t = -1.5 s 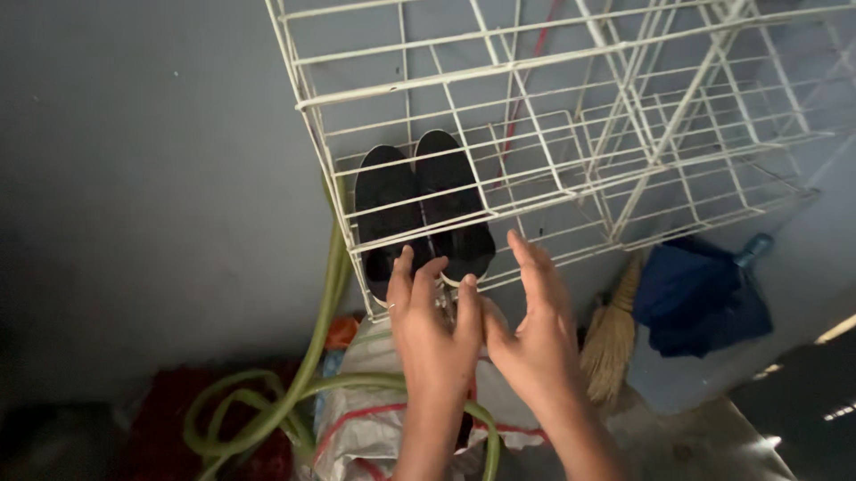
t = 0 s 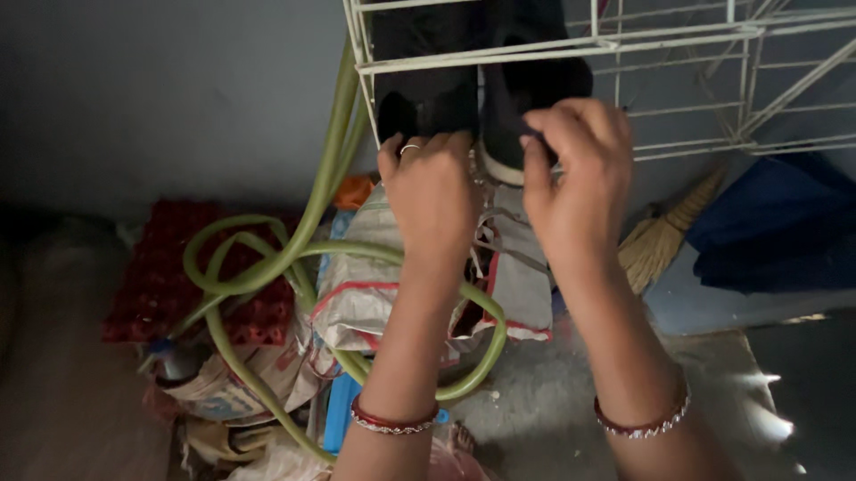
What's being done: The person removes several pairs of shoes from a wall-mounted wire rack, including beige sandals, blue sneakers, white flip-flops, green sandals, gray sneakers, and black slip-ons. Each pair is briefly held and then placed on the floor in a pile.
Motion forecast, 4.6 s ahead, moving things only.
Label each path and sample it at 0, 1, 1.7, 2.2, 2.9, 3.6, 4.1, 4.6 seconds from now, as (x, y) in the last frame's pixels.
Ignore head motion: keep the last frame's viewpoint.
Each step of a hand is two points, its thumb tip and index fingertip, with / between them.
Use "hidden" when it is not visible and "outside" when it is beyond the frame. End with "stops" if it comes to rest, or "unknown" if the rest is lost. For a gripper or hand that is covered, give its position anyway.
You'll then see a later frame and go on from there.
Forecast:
black slip-on shoe: (425, 80) (529, 249) outside hidden hidden hidden hidden hidden
black slip-on shoe: (532, 83) (684, 294) hidden hidden hidden hidden hidden hidden
left hand: (466, 166)/(469, 142) (586, 342)/(601, 300) outside unknown
right hand: (532, 142)/(534, 127) (712, 350)/(703, 346) outside unknown

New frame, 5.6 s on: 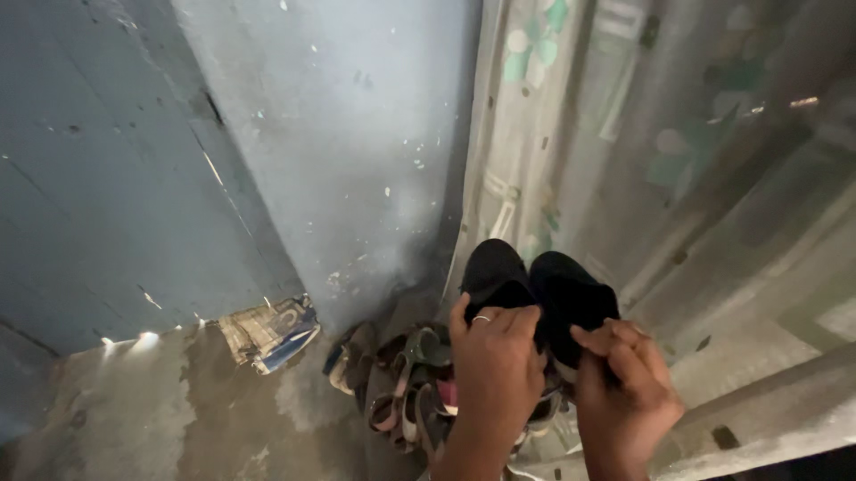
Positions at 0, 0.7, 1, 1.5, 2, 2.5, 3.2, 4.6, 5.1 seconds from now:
black slip-on shoe: (499, 291) (531, 283) (534, 262) (545, 256) (547, 266) (544, 268) hidden hidden hidden
black slip-on shoe: (572, 305) (594, 323) (597, 299) (604, 277) (603, 297) (600, 305) (592, 337) (534, 437) (534, 437)
left hand: (526, 342)/(535, 314) (553, 326)/(560, 306) (556, 298)/(565, 279) (563, 306)/(569, 293) (564, 307)/(567, 281) (561, 314)/(559, 283) (550, 341)/(548, 305) (540, 308)/(535, 272) (536, 340)/(520, 292)
right hand: (591, 340)/(590, 332) (602, 335)/(600, 327) (607, 304)/(608, 295) (583, 318)/(578, 308) (571, 325)/(584, 308) (573, 328)/(597, 307) (560, 348)/(587, 324) (552, 308)/(566, 275) (547, 340)/(570, 302)

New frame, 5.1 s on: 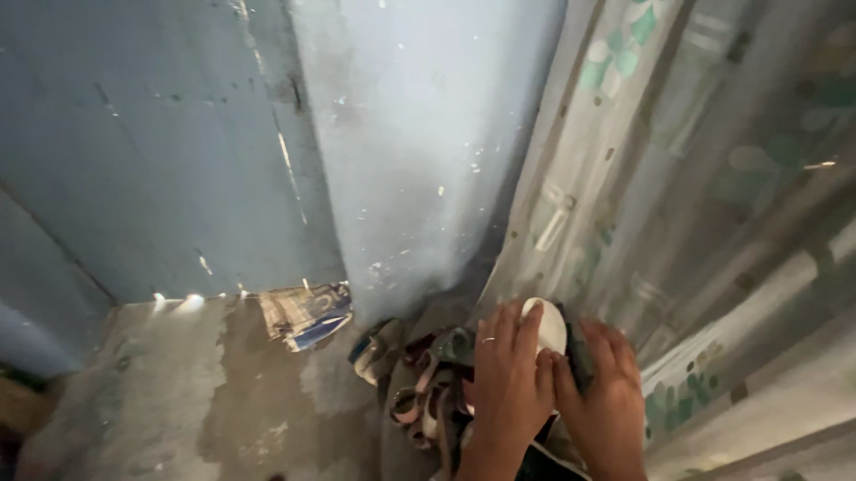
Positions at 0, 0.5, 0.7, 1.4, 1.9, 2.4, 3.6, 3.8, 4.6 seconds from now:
left hand: (547, 353)/(536, 304) (509, 430)/(494, 357) outside/(481, 399) outside unknown
right hand: (558, 356)/(585, 322) (522, 431)/(561, 381) outside/(566, 437) outside unknown

